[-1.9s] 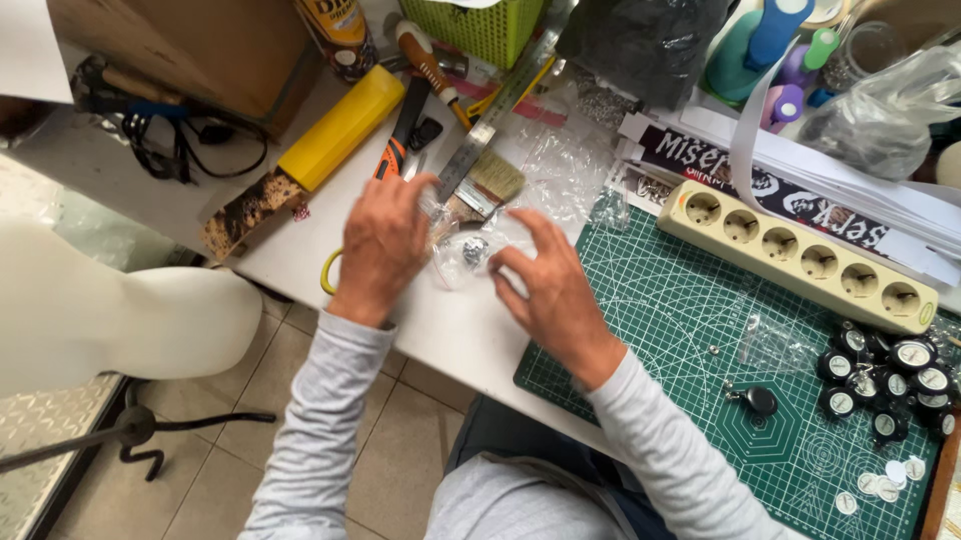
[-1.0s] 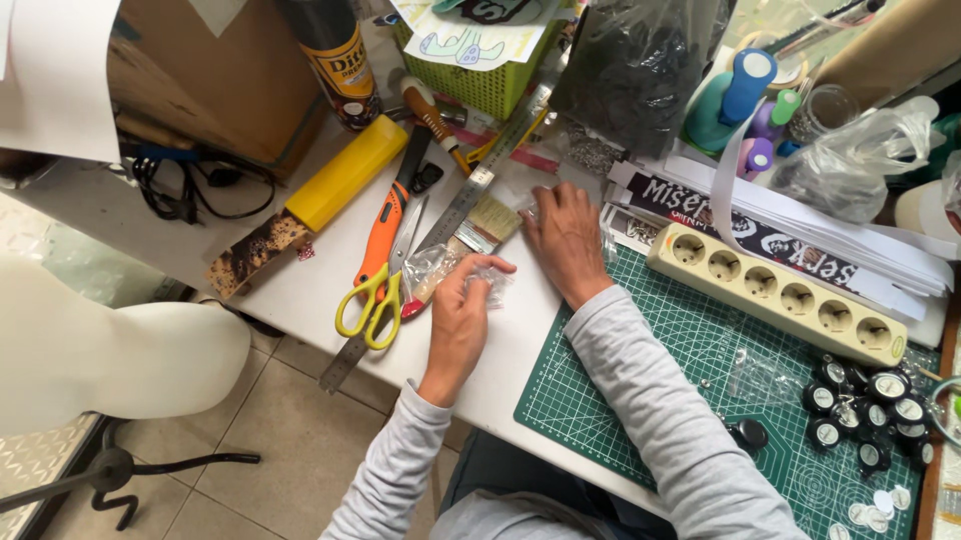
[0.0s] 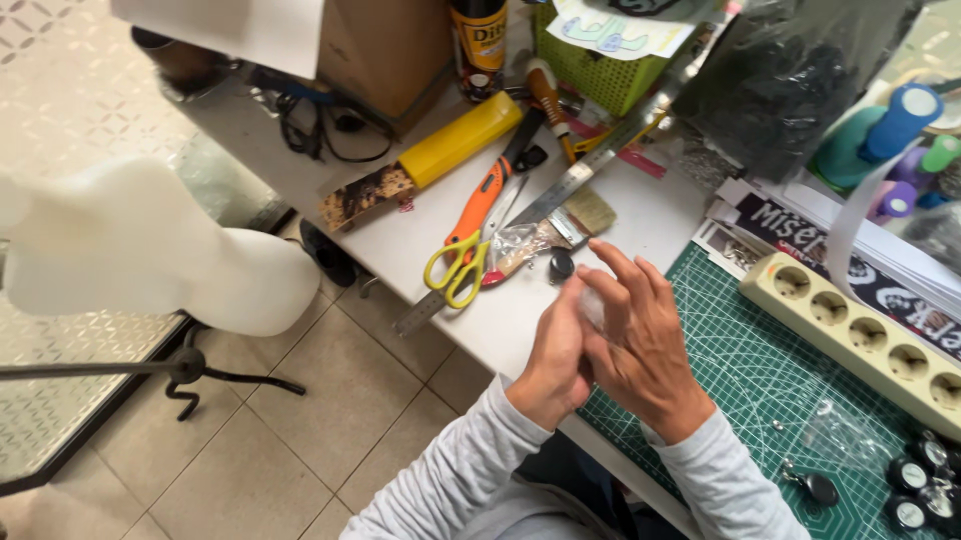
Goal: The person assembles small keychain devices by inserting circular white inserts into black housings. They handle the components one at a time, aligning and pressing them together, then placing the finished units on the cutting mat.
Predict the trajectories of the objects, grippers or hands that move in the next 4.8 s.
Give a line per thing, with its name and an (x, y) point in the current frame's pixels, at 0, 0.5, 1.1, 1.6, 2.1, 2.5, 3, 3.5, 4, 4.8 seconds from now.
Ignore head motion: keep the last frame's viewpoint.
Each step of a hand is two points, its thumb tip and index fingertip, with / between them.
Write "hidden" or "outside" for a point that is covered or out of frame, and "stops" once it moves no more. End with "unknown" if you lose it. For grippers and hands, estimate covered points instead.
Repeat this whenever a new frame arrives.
crumpled clear plastic wrap: (592, 307) (601, 297) hidden hidden hidden hidden hidden hidden hidden (462, 243)
left hand: (576, 276)/(611, 269) (593, 283)/(630, 283) (606, 268)/(636, 278) (352, 210)/(383, 263) (633, 410)/(658, 425) (586, 469)/(658, 447) (567, 466)/(625, 455) (480, 415)/(525, 428) (494, 398)/(513, 400) (554, 316)/(555, 293)
right hand: (584, 323)/(586, 266) (600, 293)/(615, 235) (595, 346)/(580, 301) (680, 473)/(664, 449) (626, 510)/(609, 424) (596, 528)/(593, 481) (710, 453)/(659, 443) (416, 209)/(416, 172) (368, 210)/(365, 162) (602, 159)/(570, 129)

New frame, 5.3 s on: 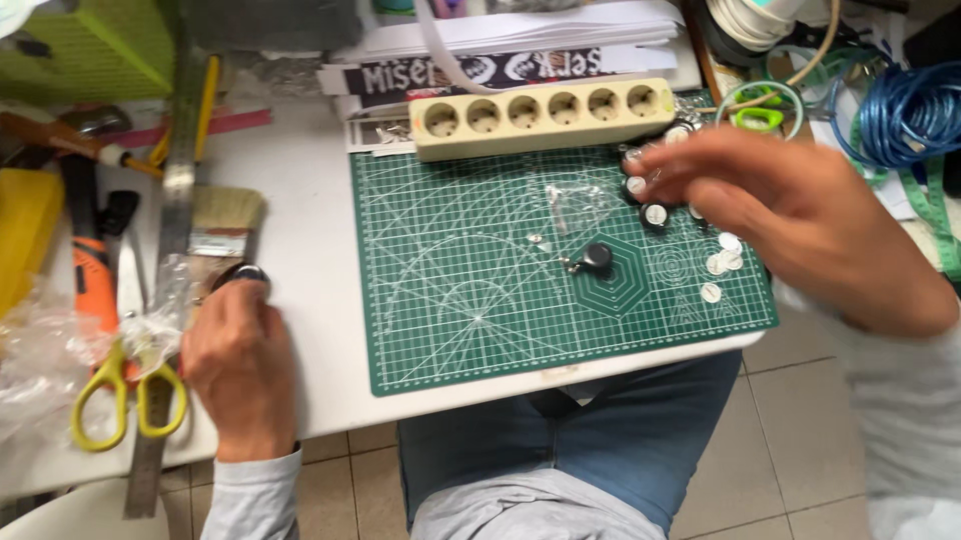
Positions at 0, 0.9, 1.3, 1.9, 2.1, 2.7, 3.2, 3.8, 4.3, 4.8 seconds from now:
black badge reel: (245, 278) (297, 298) (387, 268) (504, 230) stops
round white printed sticker: hidden hidden hidden hidden hidden hidden (757, 272) (757, 272) (736, 286) (729, 294)
left hand: (263, 303)/(258, 294) (317, 306)/(310, 282) (503, 251)/(533, 206) (631, 311)/(612, 257) (629, 306)/(611, 264) (606, 309)/(617, 271) (695, 333)/(696, 294) (728, 324)/(724, 292) stops
right hand: (696, 198)/(652, 174) (607, 345)/(603, 328) (669, 375)/(672, 353) (729, 304)/(736, 276) (727, 300)/(733, 278) (740, 293)/(746, 265) (747, 305)/(757, 279) (753, 283)/(755, 258) (735, 309)/(744, 287) (743, 310)/(751, 286)

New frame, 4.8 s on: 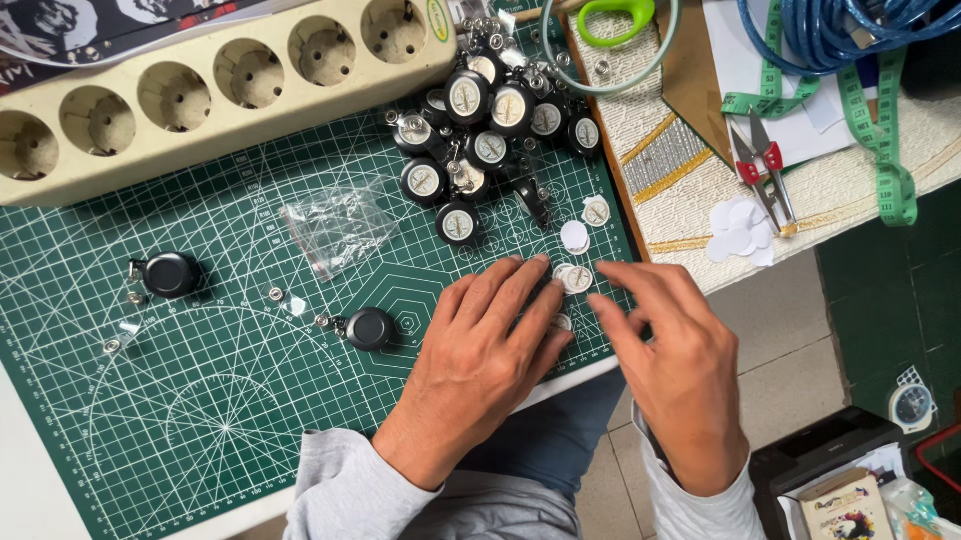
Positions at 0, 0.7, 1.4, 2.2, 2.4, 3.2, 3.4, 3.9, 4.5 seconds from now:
round white printed sticker: (577, 279) (578, 315) (571, 347) (543, 320) (537, 317) (551, 310) (596, 280) (604, 315) (466, 516)
round white printed sticker: (575, 279) (586, 316) (589, 338) (603, 297) (609, 298) (595, 302) stops
left hand: (563, 334)/(554, 283) (561, 329)/(553, 281) (557, 331)/(561, 308) (530, 325)/(539, 300) (522, 320)/(529, 303) (540, 312)/(543, 291) (548, 310)/(546, 292) (578, 348)/(574, 317) (446, 529)/(457, 492)
right hand: (593, 302)/(604, 265) (594, 325)/(600, 296) (604, 348)/(600, 331) (612, 306)/(618, 285) (616, 299)/(623, 279) (584, 286)/(588, 262) (615, 286)/(620, 265) (618, 322)/(619, 297) (529, 469)/(515, 453)

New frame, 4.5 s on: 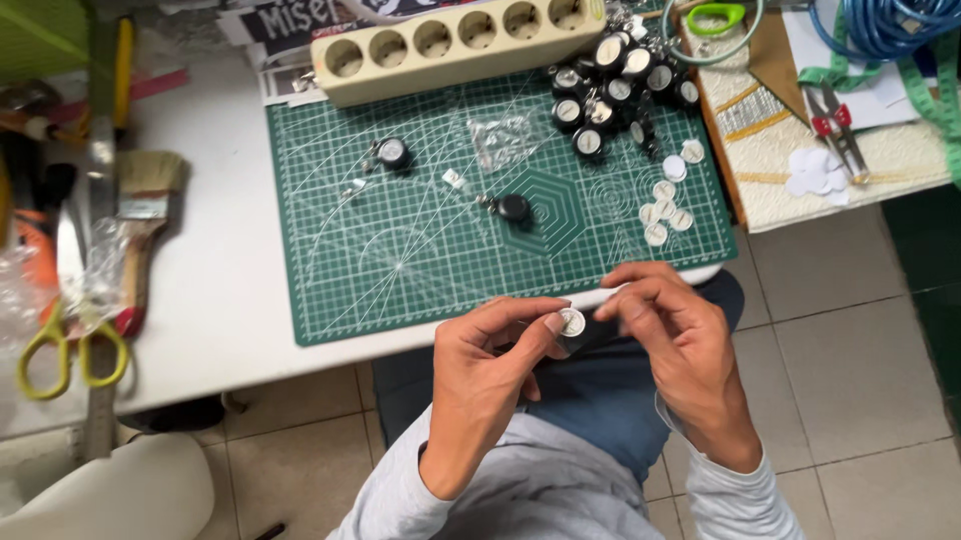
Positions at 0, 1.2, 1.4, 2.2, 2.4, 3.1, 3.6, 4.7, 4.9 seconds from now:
round white printed sticker: (571, 321) (526, 392) stops
left hand: (558, 319)/(564, 308) (523, 398)/(527, 371) stops
right hand: (619, 301)/(607, 300) (548, 390)/(541, 392) (549, 390)/(541, 389) (548, 390)/(540, 386) (549, 391)/(538, 389) stops

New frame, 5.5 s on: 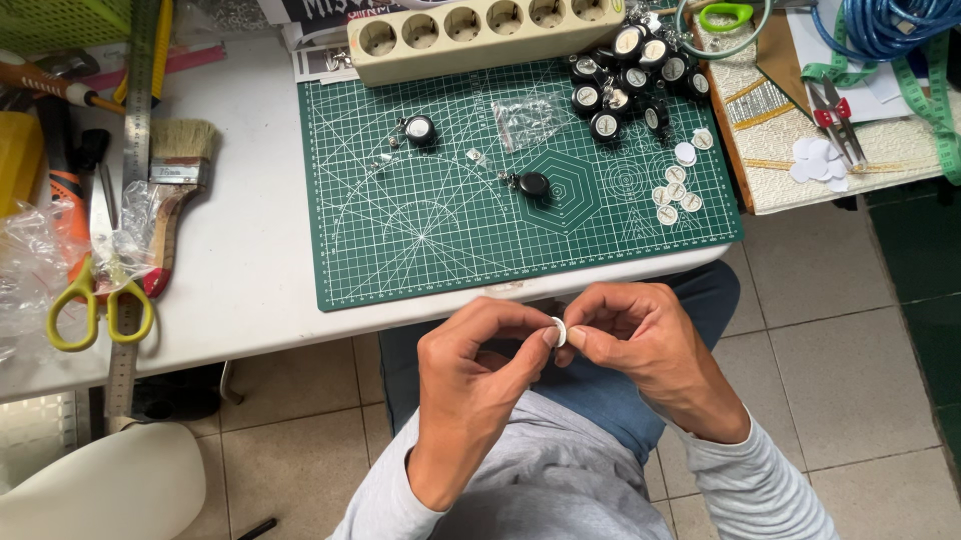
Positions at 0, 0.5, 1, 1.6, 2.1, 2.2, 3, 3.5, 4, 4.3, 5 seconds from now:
black badge reel: (533, 185) (533, 185) (533, 185) (533, 185) (533, 185) (533, 185) (533, 185) (533, 185) (533, 185) (533, 185) (516, 194)
round white printed sticker: (557, 332) (562, 328) (533, 308) (565, 314) (462, 330) (471, 336) (486, 407) (496, 402) (509, 391) (547, 319) (602, 237)
round white backing paper: hidden hidden (578, 310) (841, 138) hidden hidden hidden hidden hidden hidden hidden
left hand: (553, 331)/(553, 321) (555, 336)/(556, 327) (512, 307)/(519, 305) (547, 298)/(550, 300) (473, 308)/(559, 325) (480, 314)/(561, 330) (472, 386)/(503, 321) (485, 380)/(503, 320) (502, 369)/(497, 312) (482, 261)/(470, 247) (523, 202)/(502, 172)
right hand: (572, 333)/(564, 338) (575, 333)/(566, 334) (604, 306)/(598, 310) (838, 136)/(851, 130) (751, 278)/(801, 278) (710, 298)/(744, 301) (521, 385)/(520, 354) (515, 389)/(516, 348) (525, 382)/(532, 340) (566, 312)/(574, 283) (620, 233)/(628, 204)

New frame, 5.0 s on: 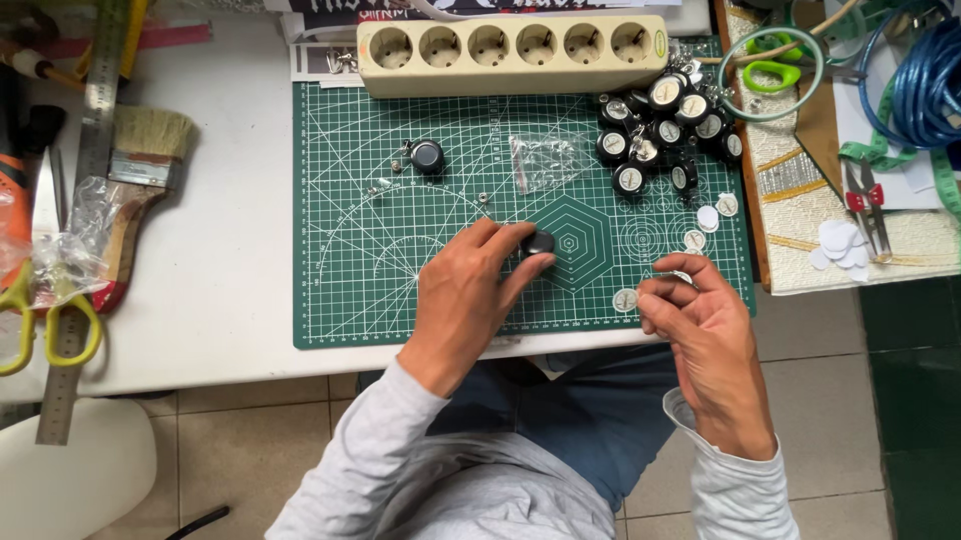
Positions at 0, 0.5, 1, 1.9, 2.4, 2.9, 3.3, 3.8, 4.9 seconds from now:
black badge reel: (538, 245) (520, 259) (518, 269) (502, 271) (513, 281) (516, 290) (512, 289) (502, 291) (520, 282)
round white printed sticker: (625, 300) (619, 307) (614, 313) (609, 314) (606, 315) stops
left hand: (546, 260)/(527, 224) (519, 279)/(507, 225) (511, 297)/(505, 259) (478, 279)/(498, 275) (490, 290)/(510, 266) (494, 303)/(501, 276) (492, 307)/(502, 272) (489, 305)/(478, 269) (517, 314)/(514, 272)
right hand: (646, 301)/(658, 267) (640, 307)/(651, 272) (635, 312)/(644, 279) (628, 314)/(640, 278) (626, 314)/(637, 280) (626, 314)/(636, 280) (624, 316)/(634, 281) stops

